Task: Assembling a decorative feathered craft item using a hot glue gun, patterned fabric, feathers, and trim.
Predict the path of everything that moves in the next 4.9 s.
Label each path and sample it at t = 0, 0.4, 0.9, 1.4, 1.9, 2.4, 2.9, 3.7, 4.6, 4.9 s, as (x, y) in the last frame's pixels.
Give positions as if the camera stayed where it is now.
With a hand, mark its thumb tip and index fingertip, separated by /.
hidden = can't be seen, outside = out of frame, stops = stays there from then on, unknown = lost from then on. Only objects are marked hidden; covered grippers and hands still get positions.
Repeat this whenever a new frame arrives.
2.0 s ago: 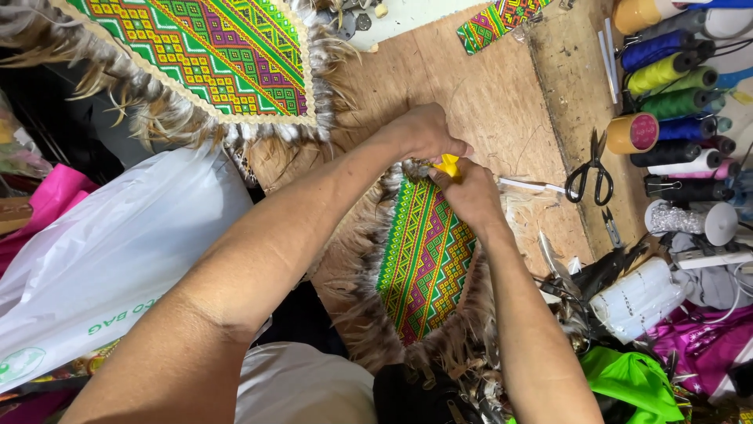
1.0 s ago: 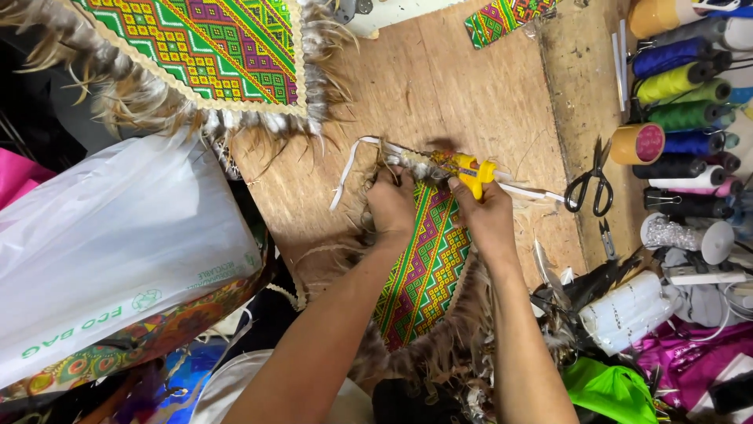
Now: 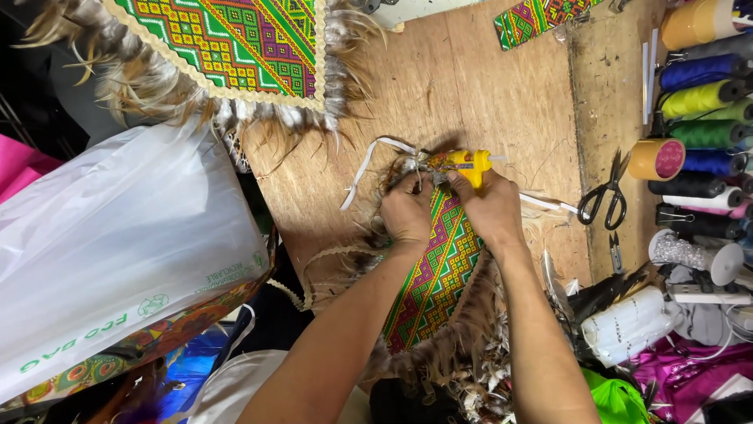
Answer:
yellow hot glue gun: (466, 165) (473, 167) (459, 168) (457, 182) (467, 195) (502, 204) (460, 187) (458, 186) (456, 205) (452, 211)
beige wavy trim strip: (335, 251) (337, 251) (337, 251) (343, 247) (352, 241) (344, 232) (341, 251) (351, 244) hidden hidden
left hand: (427, 180)/(425, 179) (428, 181)/(426, 180) (429, 184)/(428, 182) (433, 147)/(428, 154) (495, 179)/(461, 170) (464, 138)/(447, 129) (491, 173)/(460, 169) (484, 166)/(461, 149) (475, 175)/(453, 162) (471, 180)/(449, 164)
right hand: (455, 174)/(462, 192) (458, 179)/(467, 195) (448, 176)/(457, 195) (441, 195)/(450, 209) (447, 203)/(464, 208) (492, 210)/(487, 220) (443, 194)/(453, 206) (444, 192)/(453, 203) (438, 210)/(445, 221) (436, 218)/(443, 227)

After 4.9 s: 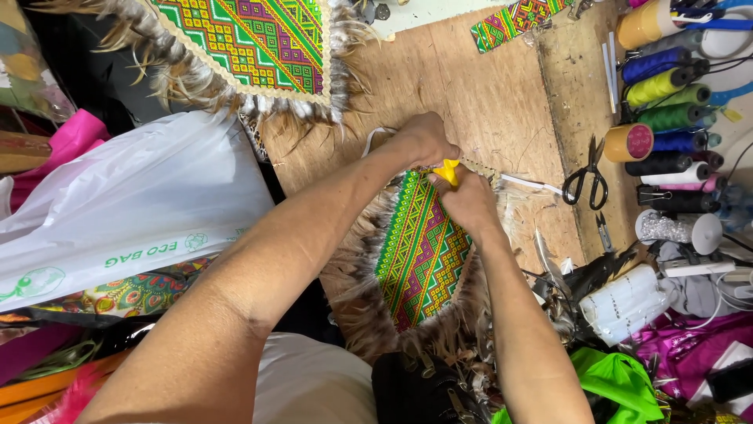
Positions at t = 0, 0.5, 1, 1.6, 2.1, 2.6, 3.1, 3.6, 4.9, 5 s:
yellow hot glue gun: (445, 172) (442, 184) (445, 190) (440, 189) (443, 190) (439, 195) (541, 231) (587, 229) (570, 232) (570, 232)
beige wavy trim strip: hidden hidden hidden hidden hidden hidden (325, 250) (325, 250) (326, 320) (320, 313)
left hand: (462, 151)/(442, 142) (457, 165)/(438, 156) (450, 180)/(436, 167) (455, 177)/(436, 164) (456, 180)/(440, 167) (451, 184)/(435, 176) (431, 86)/(405, 96) (448, 226)/(440, 239) (420, 230)/(414, 219) (428, 207)/(420, 197)
right hand: (432, 178)/(438, 188) (429, 196)/(434, 204) (427, 204)/(435, 218) (422, 205)/(433, 220) (424, 201)/(435, 212) (422, 210)/(431, 224) (538, 230)/(536, 237) (593, 239)/(611, 240) (458, 258)/(435, 260) (426, 237)/(404, 245)

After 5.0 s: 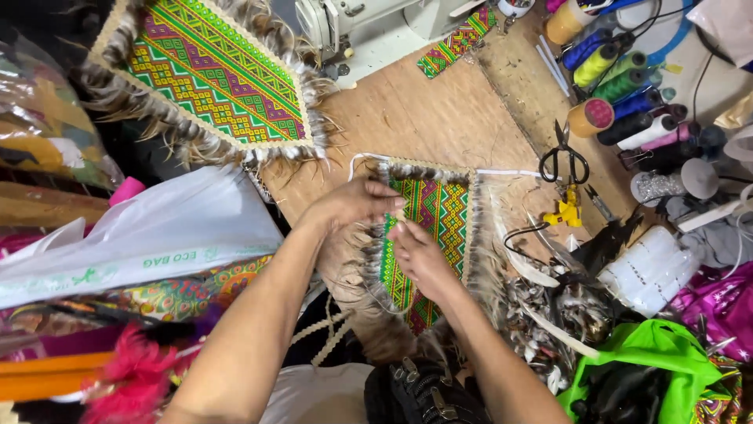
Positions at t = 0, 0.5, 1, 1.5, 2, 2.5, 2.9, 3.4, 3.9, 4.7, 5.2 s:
beige wavy trim strip: (333, 320) (352, 239) (338, 228) (314, 300) stops
left hand: (401, 200)/(398, 198) (383, 151)/(389, 153) (389, 150)/(390, 149) (391, 163)/(386, 159) (392, 160)/(388, 157) (392, 160)/(388, 156) (392, 171)/(387, 159) (390, 170)/(385, 155) (390, 179)/(391, 134) (391, 166)/(389, 153) (382, 128)/(390, 131)
right hand: (403, 225)/(387, 235) (389, 182)/(381, 192) (388, 178)/(378, 187) (386, 177)/(375, 187) (382, 186)/(375, 200) (383, 190)/(373, 205) (386, 192)/(378, 207) (387, 193)/(378, 207) (387, 194)/(378, 209) (399, 203)/(389, 187) (393, 199)/(392, 180)

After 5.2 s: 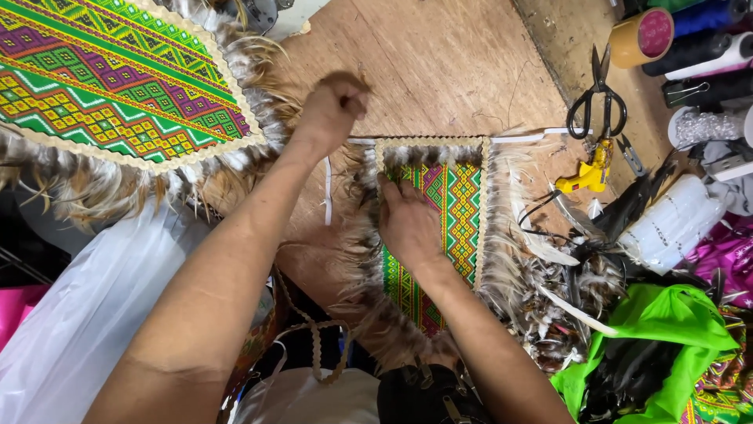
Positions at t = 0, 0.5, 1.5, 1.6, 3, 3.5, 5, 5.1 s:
beige wavy trim strip: (314, 325) (310, 325) (315, 335) (316, 335) (332, 335) hidden (343, 300) (342, 305)
left hand: (360, 106)/(371, 108) (335, 71)/(333, 85) (383, 180)/(382, 143) (382, 179)/(381, 140) (410, 141)/(410, 141) (372, 176)/(368, 179) (397, 354)/(398, 347) (406, 353)/(406, 345)
right hand: (387, 203)/(382, 173) (381, 179)/(379, 146) (402, 218)/(385, 200) (401, 219)/(385, 200) (389, 234)/(381, 214) (494, 244)/(487, 244) (570, 171)/(565, 186) (575, 173)/(572, 186)

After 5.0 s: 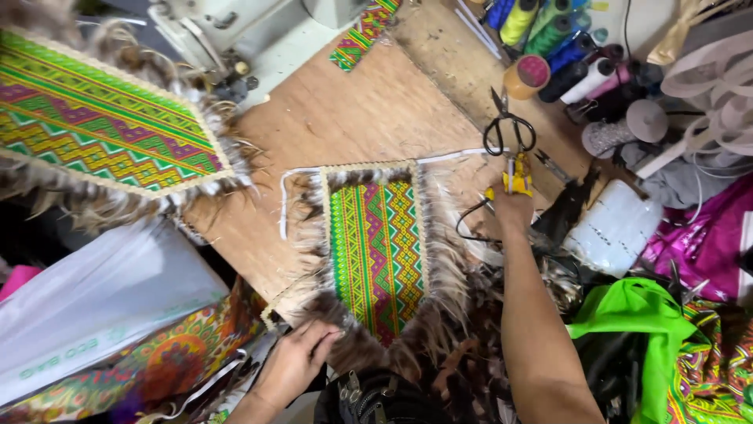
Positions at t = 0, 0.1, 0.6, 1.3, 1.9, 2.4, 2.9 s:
yellow hot glue gun: (515, 180) (516, 185) (446, 267) (446, 295) (425, 288) (466, 317) (377, 294)
beige wavy trim strip: (288, 292) (284, 293) (270, 314) (270, 314) (270, 314) (252, 319) (248, 323)
translucent glue stick: hidden hidden (467, 285) (476, 317) (481, 363) (452, 367) (361, 334)
left hand: (334, 339)/(337, 334) (339, 335)/(341, 329) (464, 290)/(460, 282) (429, 277)/(449, 300) (418, 281)/(418, 292) (326, 284)/(328, 281) (325, 282)/(327, 271)
right hand: (497, 182)/(504, 200) (502, 184)/(510, 198) (445, 303)/(453, 304) (485, 356)/(479, 340) (475, 344)/(485, 332) (451, 310)/(433, 316) (363, 286)/(350, 286)

